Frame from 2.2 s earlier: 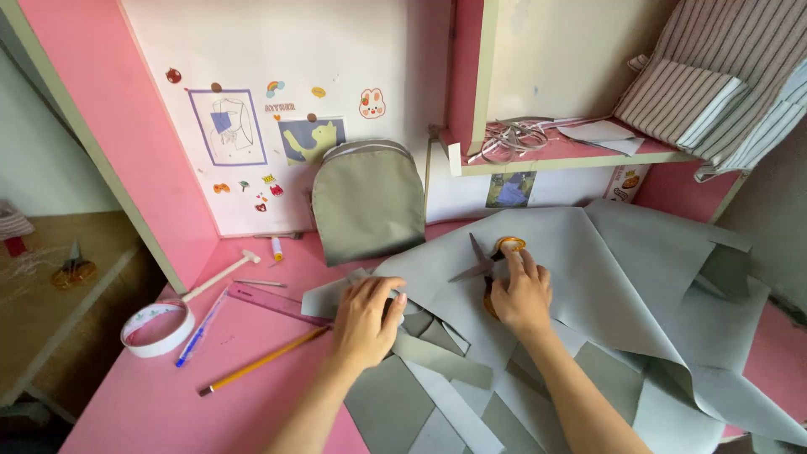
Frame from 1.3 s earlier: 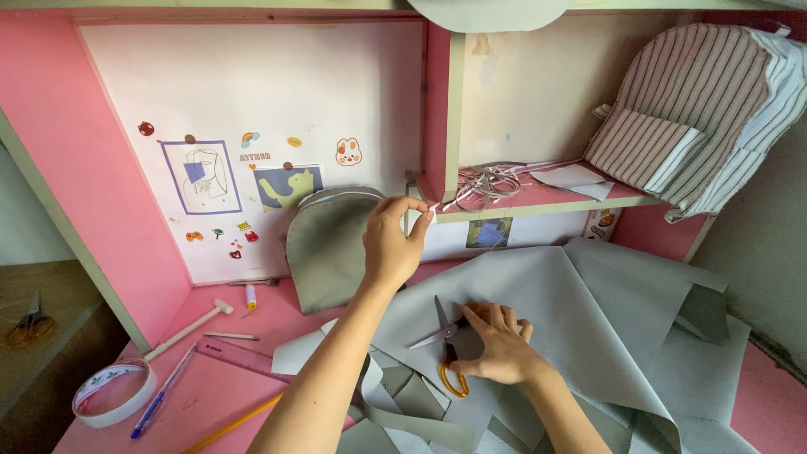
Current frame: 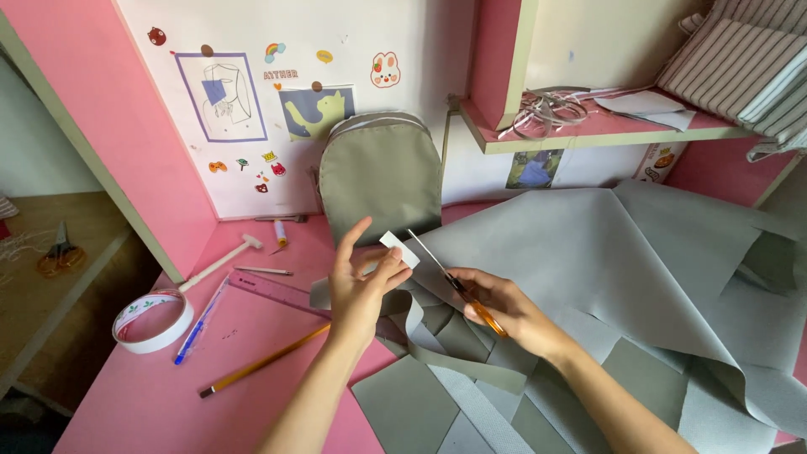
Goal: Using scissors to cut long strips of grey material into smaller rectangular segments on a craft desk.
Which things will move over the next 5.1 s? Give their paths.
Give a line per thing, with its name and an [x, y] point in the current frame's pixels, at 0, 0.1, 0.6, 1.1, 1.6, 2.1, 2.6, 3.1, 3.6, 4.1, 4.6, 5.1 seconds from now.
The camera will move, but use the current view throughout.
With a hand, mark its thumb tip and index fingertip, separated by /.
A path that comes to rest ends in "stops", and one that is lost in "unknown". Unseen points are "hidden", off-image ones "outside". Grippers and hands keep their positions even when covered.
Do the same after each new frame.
white tape piece: [400, 248] [400, 246] [405, 250] [403, 249] [402, 249] [404, 250] [410, 253] [400, 249] [420, 259] [426, 263] stops
left hand: [397, 251]/[370, 221] [398, 252]/[370, 220] [404, 256]/[376, 229] [402, 256]/[376, 228] [400, 253]/[374, 228] [403, 256]/[379, 228] [402, 245]/[400, 242] [389, 243]/[389, 241] [412, 258]/[386, 227] [420, 261]/[395, 226] stops
right hand: [466, 309]/[447, 279] [467, 317]/[448, 283] [449, 319]/[437, 278] stops

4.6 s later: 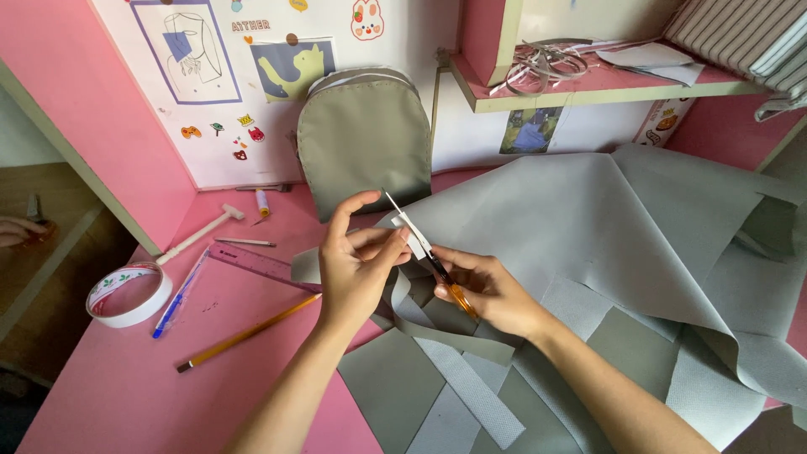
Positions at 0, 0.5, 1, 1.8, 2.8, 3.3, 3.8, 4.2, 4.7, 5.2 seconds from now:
orange-handled scissors: [435, 264] [434, 261] [446, 242] [458, 237] [462, 238] [465, 237] [470, 223] [485, 215] [478, 218] [472, 222]
white tape piece: [411, 235] [407, 235] [379, 215] [488, 297] [486, 317] [489, 313] [474, 264] [459, 272] [384, 198] [491, 310]
long grey strip: [444, 358] [444, 358] [444, 358] [444, 358] [483, 399] [473, 388] [473, 339] [452, 342] [434, 335] [460, 359]
grey strip with olive back: [427, 334] [427, 334] [427, 334] [427, 334] [427, 334] [427, 334] [385, 273] [367, 274] [316, 261] [296, 279]
thin white tape sliver: hidden hidden [425, 214] hidden [478, 394] [462, 389] [475, 356] [475, 361] [516, 430] [516, 430]
left hand: [406, 232]/[379, 196] [401, 231]/[378, 199] [376, 223]/[364, 206] [486, 366]/[472, 367] [504, 437]/[484, 384] [463, 368]/[478, 385] [476, 319]/[492, 272] [432, 317]/[465, 242] [414, 257]/[376, 178] [488, 378]/[497, 268]
right hand: [439, 291]/[429, 250] [439, 290]/[430, 250] [450, 271]/[445, 234] [477, 257]/[465, 224] [477, 255]/[466, 221] [479, 260]/[470, 223] [474, 247]/[469, 213] [479, 233]/[477, 210] [472, 237]/[474, 217] [466, 244]/[467, 218]

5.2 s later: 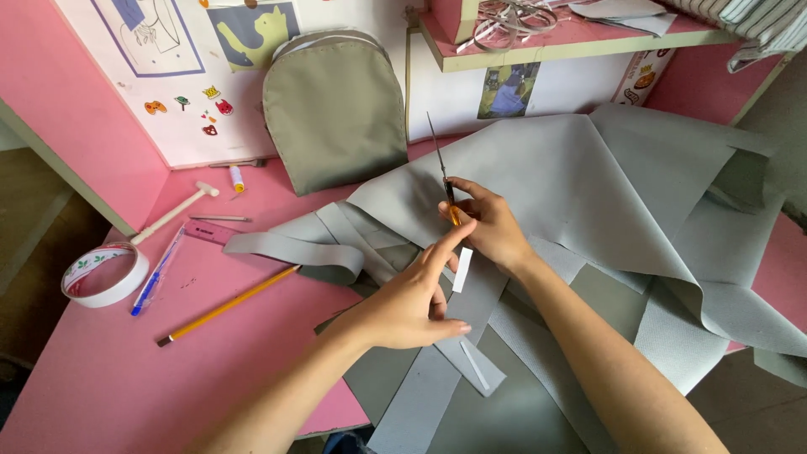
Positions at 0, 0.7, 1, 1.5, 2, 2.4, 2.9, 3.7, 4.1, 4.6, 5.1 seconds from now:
orange-handled scissors: [446, 185] [444, 186] [442, 188] [436, 192] [412, 221] [411, 236] [414, 236] [413, 237] [414, 235] [417, 225] [456, 183]
white tape piece: [463, 269] [465, 261] [395, 206] [379, 200] [366, 189] [370, 192] [370, 193] [367, 192] [367, 193] [369, 193] [404, 230]
long grey strip: [435, 318] [439, 319] [410, 291] stops
left hand: [461, 333]/[468, 227] [461, 271]/[443, 201] [387, 203]/[382, 195] [374, 199]/[367, 183] [356, 190]/[312, 155] [365, 190]/[318, 155] [366, 190]/[321, 154] [363, 189]/[319, 151] [362, 190]/[321, 154] [359, 189]/[329, 160] [422, 266]/[391, 191]
right hand: [440, 207]/[441, 182] [450, 211]/[444, 188] [439, 207]/[439, 186] [434, 213]/[432, 189] [421, 245]/[395, 214] [409, 265]/[391, 228] [411, 261]/[396, 226] [408, 264]/[403, 227] [410, 263]/[405, 226] [411, 259]/[408, 218] [442, 204]/[453, 178]

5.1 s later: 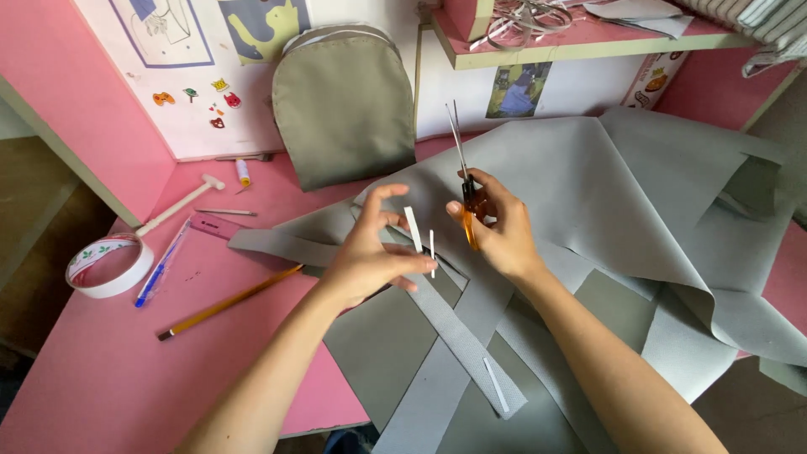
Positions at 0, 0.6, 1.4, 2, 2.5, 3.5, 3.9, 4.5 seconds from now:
orange-handled scissors: [467, 183] [454, 193] [449, 199] [449, 201] [447, 197] [448, 204] [454, 194] [419, 239]
white tape piece: [414, 230] [417, 298] [423, 280] [420, 267] [385, 196] [422, 228] [409, 214] [381, 196]
thin white tape sliver: [432, 252] [441, 307] stops
left hand: [431, 266]/[401, 190] [446, 324]/[415, 266] [430, 311]/[417, 238] [436, 316]/[422, 235] [381, 201]/[349, 160] [420, 233]/[416, 224] [404, 217]/[402, 218] [377, 198]/[383, 207]
right hand: [452, 204]/[463, 179] [444, 220]/[453, 188] [443, 229]/[448, 191] [444, 233]/[448, 193] [440, 228]/[447, 193] [433, 239]/[431, 202] [440, 210]/[436, 191] [415, 270]/[401, 231]

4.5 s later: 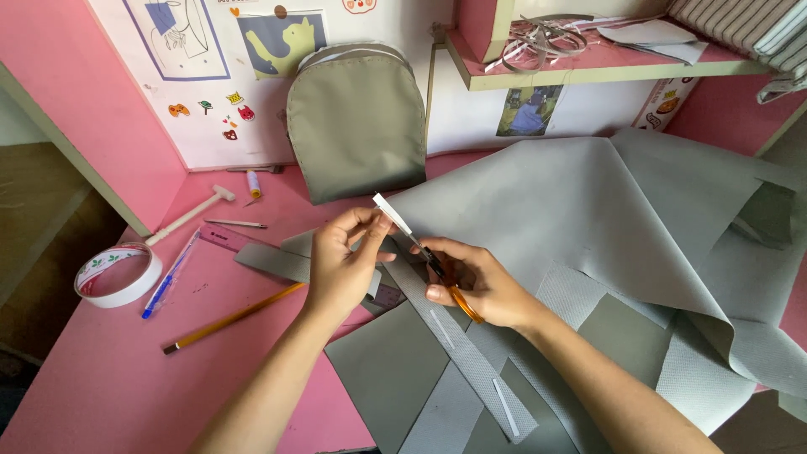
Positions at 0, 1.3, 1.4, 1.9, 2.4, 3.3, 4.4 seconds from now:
orange-handled scissors: [429, 259] [430, 261] [429, 262] [431, 262] [427, 261] [482, 206] [441, 241]
white tape piece: [392, 214] [386, 216] [386, 217] [382, 219] [387, 217] [425, 275] [334, 177]
thin white tape sliver: hidden hidden hidden hidden hidden [410, 261] [382, 210]
left hand: [388, 216]/[393, 226] [382, 216]/[385, 227] [382, 217]/[385, 227] [382, 219]/[385, 226] [367, 217]/[371, 231] [408, 272]/[400, 279] [363, 213]/[337, 181]
right hand: [424, 290]/[411, 250] [415, 292]/[413, 252] [414, 291]/[410, 253] [414, 291]/[412, 253] [413, 296]/[420, 246] [459, 227]/[465, 197] [464, 270]/[442, 223]

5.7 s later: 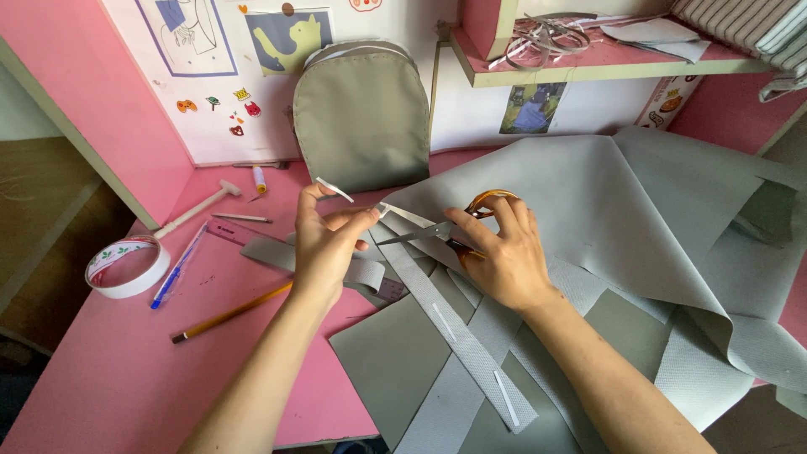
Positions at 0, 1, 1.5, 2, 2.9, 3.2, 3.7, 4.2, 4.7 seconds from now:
orange-handled scissors: [449, 231] [470, 207] [468, 210] [478, 215] [481, 221] stops
white tape piece: [334, 189] [358, 177] [386, 192] [437, 254] [447, 270] [459, 246] [458, 304] stops
long grey strip: [435, 306] [435, 306] [435, 306] [435, 306] [435, 306] [435, 306] [444, 319] [453, 331] [453, 331]
thin white tape sliver: [381, 211] [393, 210] [391, 249] [388, 289] [438, 263] [439, 277] [409, 236] [411, 268] [397, 253]
left hand: [375, 212]/[338, 192] [385, 215]/[360, 183] [410, 238]/[387, 195] [411, 247]/[425, 258] [431, 256]/[435, 276] [435, 263]/[437, 285] [405, 225]/[406, 239] [408, 272]/[407, 269] [403, 273]/[395, 265]
right hand: [465, 242]/[450, 212] [484, 245]/[482, 197] [478, 249]/[482, 201] [473, 254]/[489, 211] [457, 262]/[440, 243] [452, 247]/[455, 250] [451, 307]/[464, 318] [457, 312]/[472, 319] [455, 313]/[467, 319]

